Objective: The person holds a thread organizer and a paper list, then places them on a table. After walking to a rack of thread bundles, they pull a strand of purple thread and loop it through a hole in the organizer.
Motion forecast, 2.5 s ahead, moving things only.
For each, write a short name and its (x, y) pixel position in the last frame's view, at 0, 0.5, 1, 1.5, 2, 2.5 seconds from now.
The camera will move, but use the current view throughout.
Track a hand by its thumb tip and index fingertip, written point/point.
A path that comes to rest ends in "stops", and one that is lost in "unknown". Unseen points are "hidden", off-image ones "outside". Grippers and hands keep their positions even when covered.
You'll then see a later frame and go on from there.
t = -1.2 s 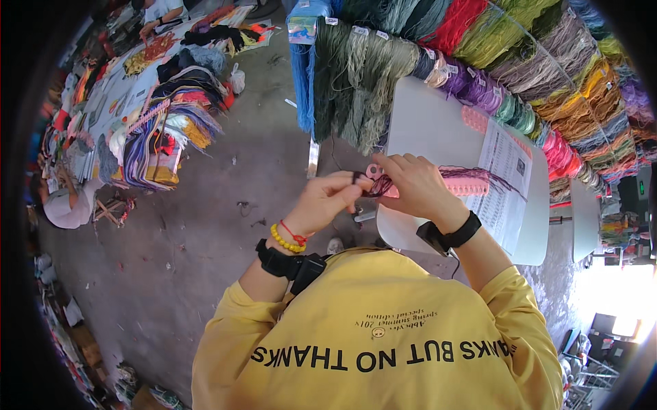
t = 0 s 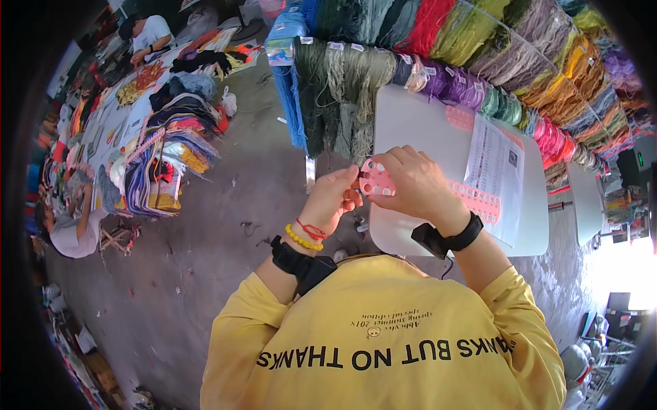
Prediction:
pink perforated thread organizer: (431, 193) (443, 203) (433, 207) (433, 205) (436, 202) (452, 209)
dark purple thread strand: (360, 175) (366, 170) (366, 173) (380, 153) (385, 149) (395, 150)
left hand: (356, 172)/(365, 182) (353, 169)/(361, 176) (371, 183)/(375, 185) (390, 174)/(393, 168) (402, 168)/(404, 166) (418, 171)/(417, 167)
right hand: (377, 194)/(382, 163) (383, 193)/(393, 163) (386, 200)/(398, 166) (412, 209)/(428, 170) (465, 207)/(478, 180) (478, 227)/(483, 194)

